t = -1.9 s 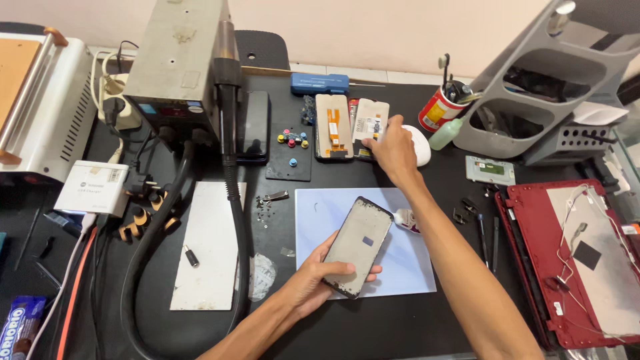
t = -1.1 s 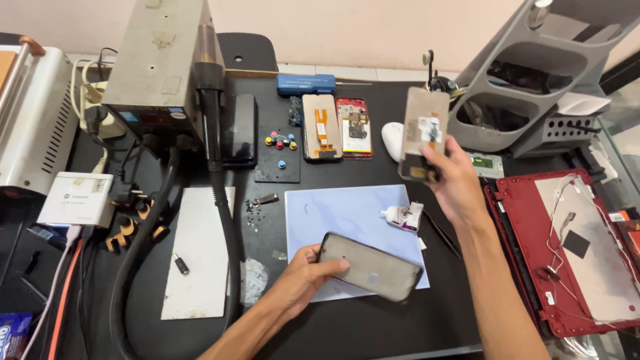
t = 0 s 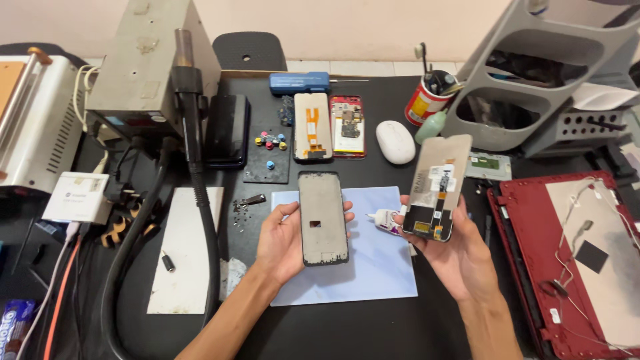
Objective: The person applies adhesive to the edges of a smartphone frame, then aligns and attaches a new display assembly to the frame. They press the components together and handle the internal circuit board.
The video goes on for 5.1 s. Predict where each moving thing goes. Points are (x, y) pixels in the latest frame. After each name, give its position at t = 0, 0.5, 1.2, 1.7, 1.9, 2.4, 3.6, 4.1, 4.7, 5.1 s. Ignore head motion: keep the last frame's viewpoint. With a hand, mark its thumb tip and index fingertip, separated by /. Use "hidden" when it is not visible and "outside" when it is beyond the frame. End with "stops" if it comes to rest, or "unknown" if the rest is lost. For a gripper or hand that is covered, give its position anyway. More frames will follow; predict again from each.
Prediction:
grey phone frame with black rim: (323, 218) (333, 213) (325, 248) (334, 249) (340, 261) (337, 251) (329, 216) (327, 223) (324, 242) (330, 235)
phone display assembly with white label: (438, 188) (378, 222) (383, 246) (379, 247) (377, 248) (385, 239) (413, 230) (390, 227) (389, 241) (392, 236)
left hand: (296, 203)/(337, 195) (316, 202)/(327, 178) (304, 263)/(351, 204) (323, 268)/(356, 211) (329, 283)/(364, 224) (326, 268)/(358, 213) (323, 206)/(333, 199) (317, 204)/(332, 208) (326, 222)/(314, 204) (364, 246)/(366, 237)
right hand: (459, 209)/(435, 183) (377, 273)/(408, 211) (407, 283)/(390, 218) (400, 275)/(384, 220) (397, 274)/(383, 221) (410, 262)/(394, 214) (444, 267)/(410, 212) (419, 241)/(395, 219) (413, 232)/(395, 237) (399, 251)/(396, 246)

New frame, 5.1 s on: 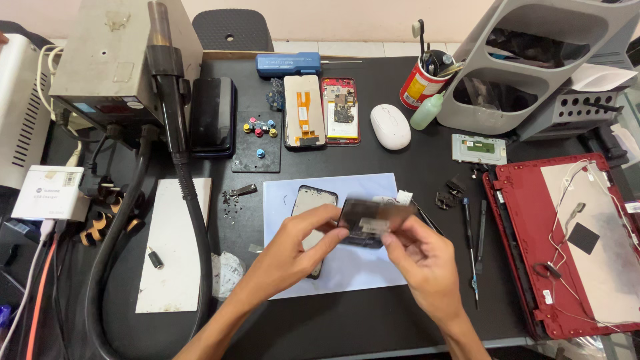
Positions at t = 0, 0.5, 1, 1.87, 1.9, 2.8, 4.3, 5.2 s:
phone display assembly with white label: (374, 222) (371, 232) (360, 236) (366, 260) (366, 260) (356, 271) (358, 271) (344, 271)
left hand: (345, 234)/(347, 225) (349, 245)/(347, 239) (343, 243)/(344, 245) (345, 268)/(360, 254) (345, 268)/(360, 253) (339, 273)/(353, 263) (337, 270)/(354, 261) (330, 264)/(346, 256)
right hand: (382, 237)/(380, 232) (381, 236)/(383, 231) (394, 222)/(383, 230) (363, 241)/(381, 219) (365, 239)/(380, 220) (368, 258)/(369, 241) (366, 252)/(372, 240) (383, 248)/(378, 243)

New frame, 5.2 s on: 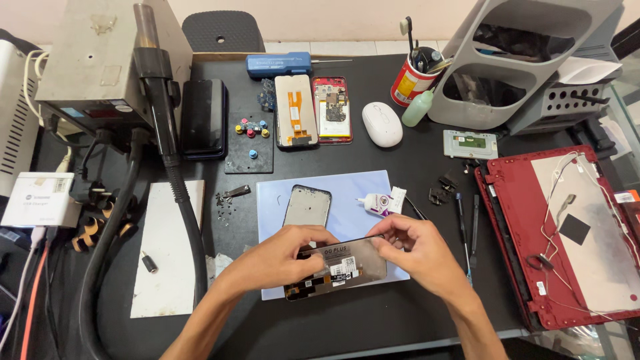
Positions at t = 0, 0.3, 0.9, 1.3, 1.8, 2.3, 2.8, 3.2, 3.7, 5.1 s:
phone display assembly with white label: (336, 268) (334, 265) (334, 263) (337, 262) (344, 280) (343, 279) (343, 280) (347, 277) (320, 200) (335, 207)
left hand: (321, 261)/(337, 253) (315, 258)/(335, 252) (316, 257)/(334, 250) (317, 255)/(336, 247) (348, 265)/(345, 268) (348, 265)/(342, 265) (348, 265)/(343, 266) (348, 260)/(349, 260) (301, 196)/(301, 185) (303, 197)/(337, 221)
right hand: (375, 243)/(369, 239) (384, 237)/(368, 234) (381, 231)/(372, 226) (384, 228)/(373, 222) (393, 211)/(387, 229) (376, 235)/(366, 230) (375, 235)/(366, 232) (383, 217)/(381, 230) (374, 228)/(357, 211) (366, 231)/(364, 235)

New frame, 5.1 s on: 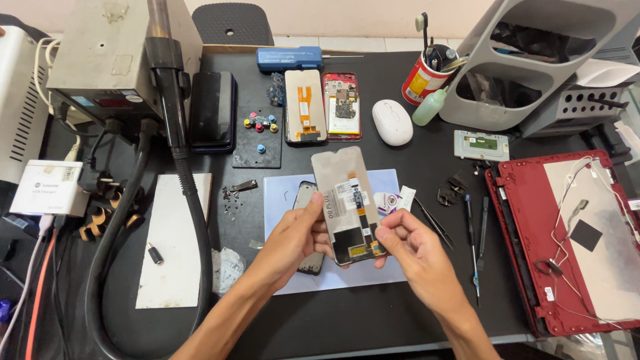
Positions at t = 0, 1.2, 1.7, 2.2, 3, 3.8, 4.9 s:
phone display assembly with white label: (349, 206) (375, 189) (369, 194) (365, 199) (396, 192) (378, 204) (354, 215)
left hand: (317, 195)/(351, 220) (344, 231)/(348, 235) (341, 233)/(340, 239) (343, 237)/(337, 241) (373, 286)/(361, 294) (329, 214)/(343, 208) (315, 208)/(317, 212)
right hand: (380, 231)/(377, 236) (405, 227)/(401, 226) (393, 237)/(398, 236) (389, 243)/(396, 238) (443, 218)/(427, 218) (424, 230)/(414, 230) (394, 248)/(392, 246)

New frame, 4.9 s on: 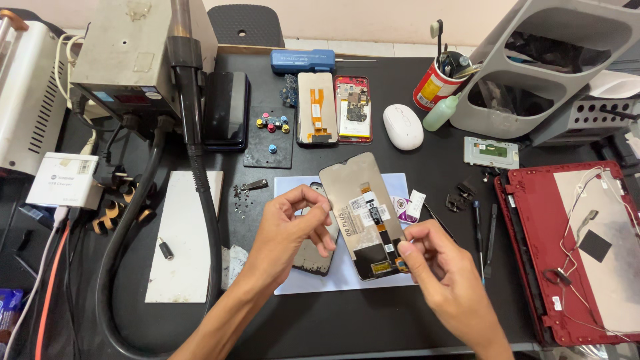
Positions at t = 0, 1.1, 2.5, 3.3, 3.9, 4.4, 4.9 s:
phone display assembly with white label: (364, 216) (376, 223) (346, 234) stops
left hand: (326, 208)/(327, 212) (357, 244)/(355, 217) (353, 230)/(349, 187) (361, 236)/(351, 188) (364, 238)/(356, 198) (361, 234)/(346, 198) (353, 232)/(348, 194)
right hand: (403, 251)/(401, 248) (401, 234)/(394, 215) (381, 274)/(375, 270) (376, 269)/(376, 271) (375, 275)/(383, 268) (372, 268)/(388, 261) (395, 258)/(396, 262)

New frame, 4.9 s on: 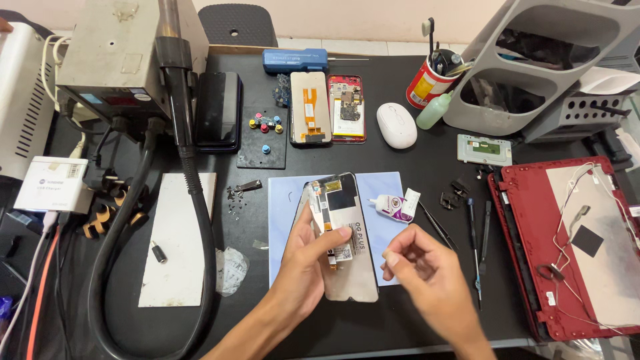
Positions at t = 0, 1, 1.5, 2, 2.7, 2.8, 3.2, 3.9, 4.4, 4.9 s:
left hand: (346, 232)/(341, 193) (357, 241)/(344, 191) (357, 239)/(342, 193) (352, 230)/(342, 192) (359, 242)/(348, 198) (359, 238)/(346, 198) (349, 227)/(337, 193) (349, 231)/(338, 187) (356, 237)/(343, 190) (351, 236)/(340, 197)
right hand: (389, 257)/(390, 261) (378, 268)/(377, 269) (373, 271)/(376, 267) (378, 272)/(372, 262) (374, 278)/(385, 270) (370, 272)/(383, 265) (381, 259)/(388, 257) (379, 263)/(371, 261) (374, 264)/(375, 266) (368, 269)/(371, 263)

